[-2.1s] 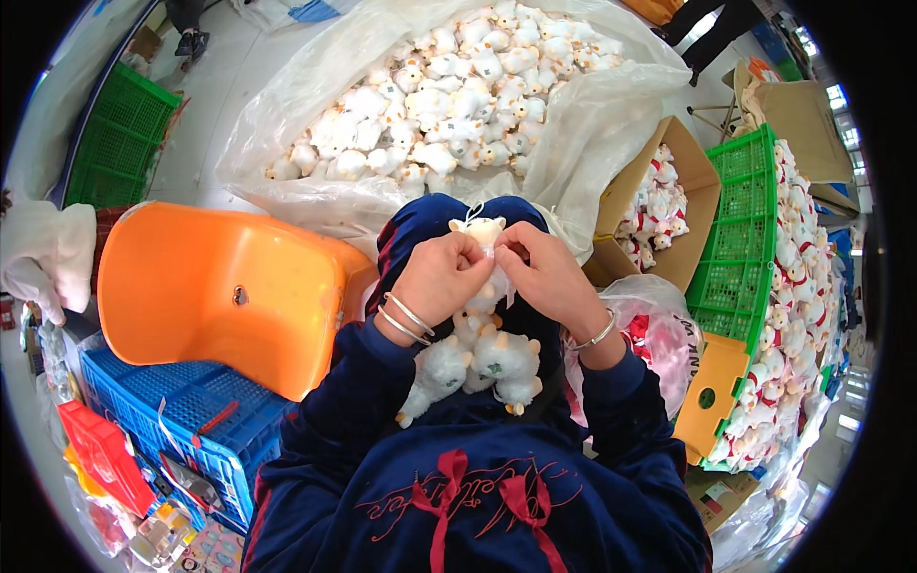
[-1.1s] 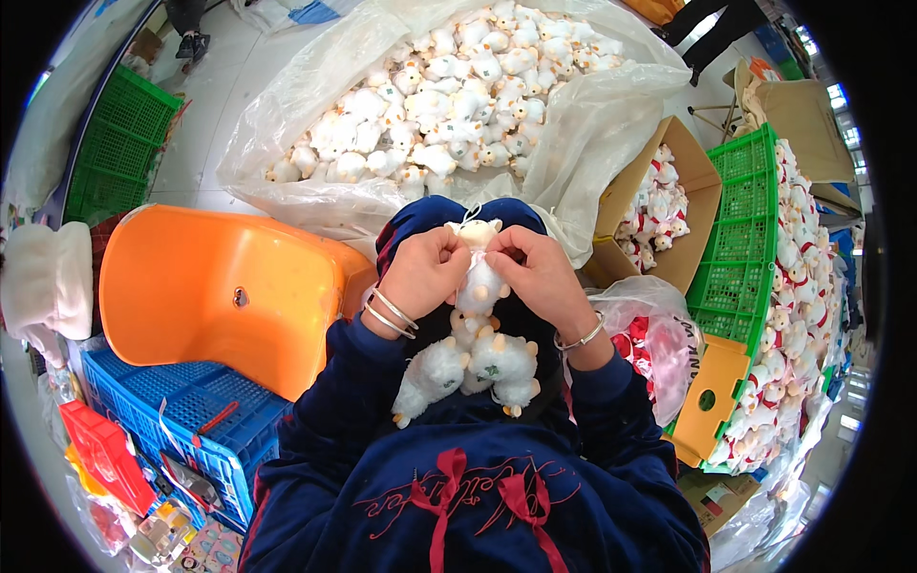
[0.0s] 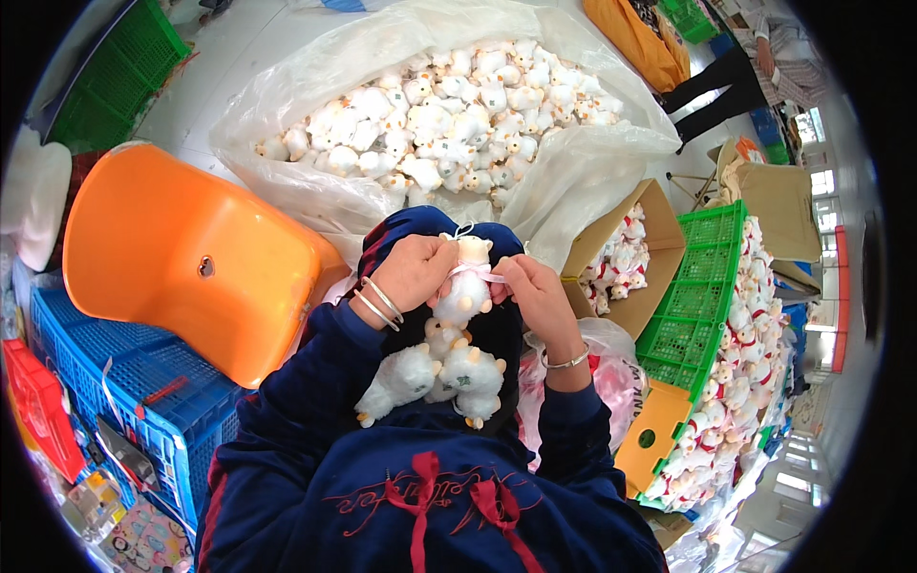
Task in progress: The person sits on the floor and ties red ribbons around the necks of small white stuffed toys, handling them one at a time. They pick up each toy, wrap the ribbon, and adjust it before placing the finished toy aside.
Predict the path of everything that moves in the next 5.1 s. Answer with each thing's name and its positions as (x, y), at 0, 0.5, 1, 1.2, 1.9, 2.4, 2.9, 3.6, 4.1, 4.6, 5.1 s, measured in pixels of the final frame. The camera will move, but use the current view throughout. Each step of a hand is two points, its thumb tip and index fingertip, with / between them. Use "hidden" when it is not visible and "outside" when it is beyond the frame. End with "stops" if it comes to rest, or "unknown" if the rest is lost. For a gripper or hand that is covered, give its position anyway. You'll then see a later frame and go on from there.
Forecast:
white plush alpaca with ribbon: (467, 279) (465, 279) (475, 280) (484, 280) (460, 260) (471, 255) (472, 250) stops
left hand: (459, 245)/(451, 278) (464, 275)/(455, 282) (471, 276)/(459, 270) (474, 282)/(464, 282) (454, 267)/(447, 258) (457, 275)/(449, 253) (461, 268)/(459, 256) (461, 253)/(457, 260) (460, 246)/(459, 250) stops
right hand: (501, 262)/(494, 280) (492, 296)/(490, 289) (489, 284)/(496, 276) (493, 292)/(498, 284) (458, 263)/(464, 262) (480, 282)/(491, 272) (490, 260)/(483, 259) (494, 249)/(485, 261) (499, 247)/(488, 252) (491, 257)/(491, 246) (484, 266)/(490, 254)

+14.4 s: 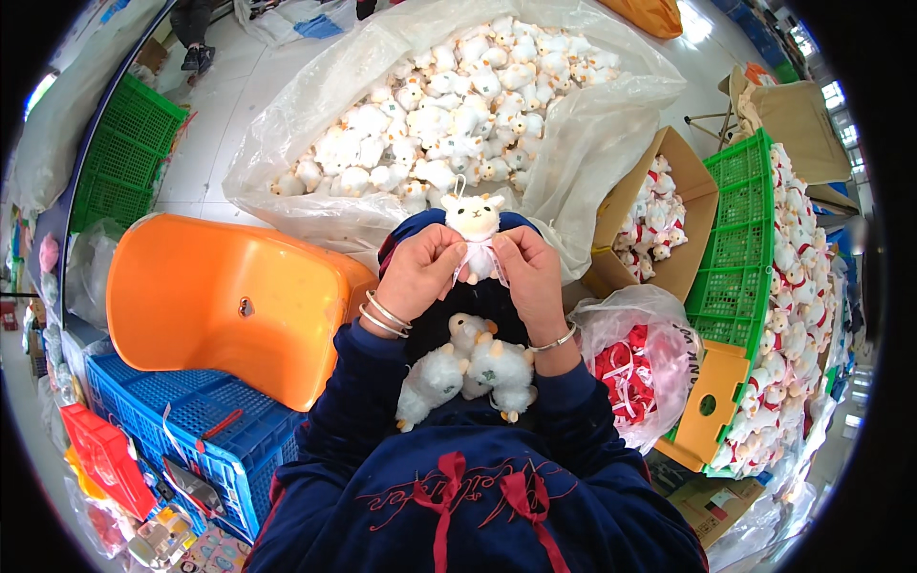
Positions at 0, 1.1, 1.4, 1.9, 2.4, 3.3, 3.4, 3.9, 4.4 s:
left hand: (462, 248)/(462, 254) (471, 240)/(453, 242) (456, 240)/(451, 248) (459, 253)/(462, 267) (450, 260)/(436, 258) (462, 254)/(461, 251) stops
right hand: (498, 238)/(493, 247) (487, 231)/(489, 243) (485, 223)/(492, 228) (467, 234)/(475, 218) (455, 238)/(469, 219) unknown

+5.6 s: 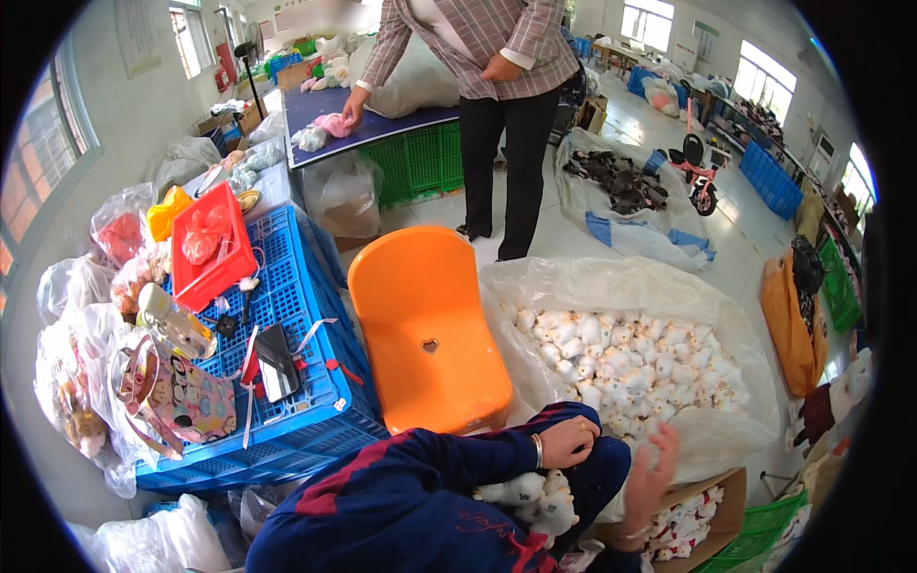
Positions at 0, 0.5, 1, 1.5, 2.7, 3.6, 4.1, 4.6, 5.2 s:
right hand: (642, 449)/(650, 443) (580, 464)/(586, 463) stops

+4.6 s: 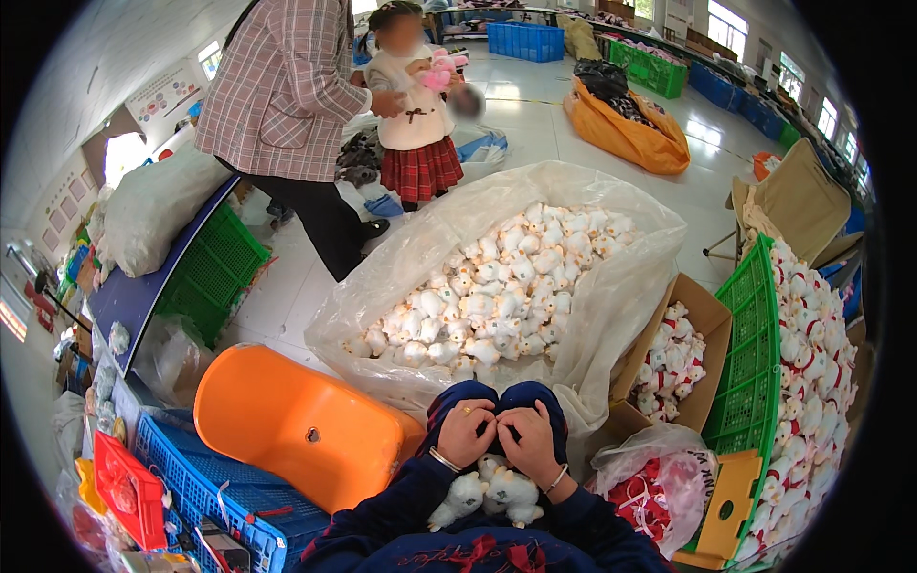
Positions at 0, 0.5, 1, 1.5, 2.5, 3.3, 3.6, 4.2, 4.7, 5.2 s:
right hand: (501, 427)/(503, 425) (501, 427)/(503, 426) (502, 427)/(504, 426) (502, 427)/(504, 426) (502, 427)/(504, 425) (502, 426)/(503, 426) (501, 427)/(502, 426) (501, 427)/(502, 427) (523, 425)/(518, 426) (657, 484)/(654, 488)

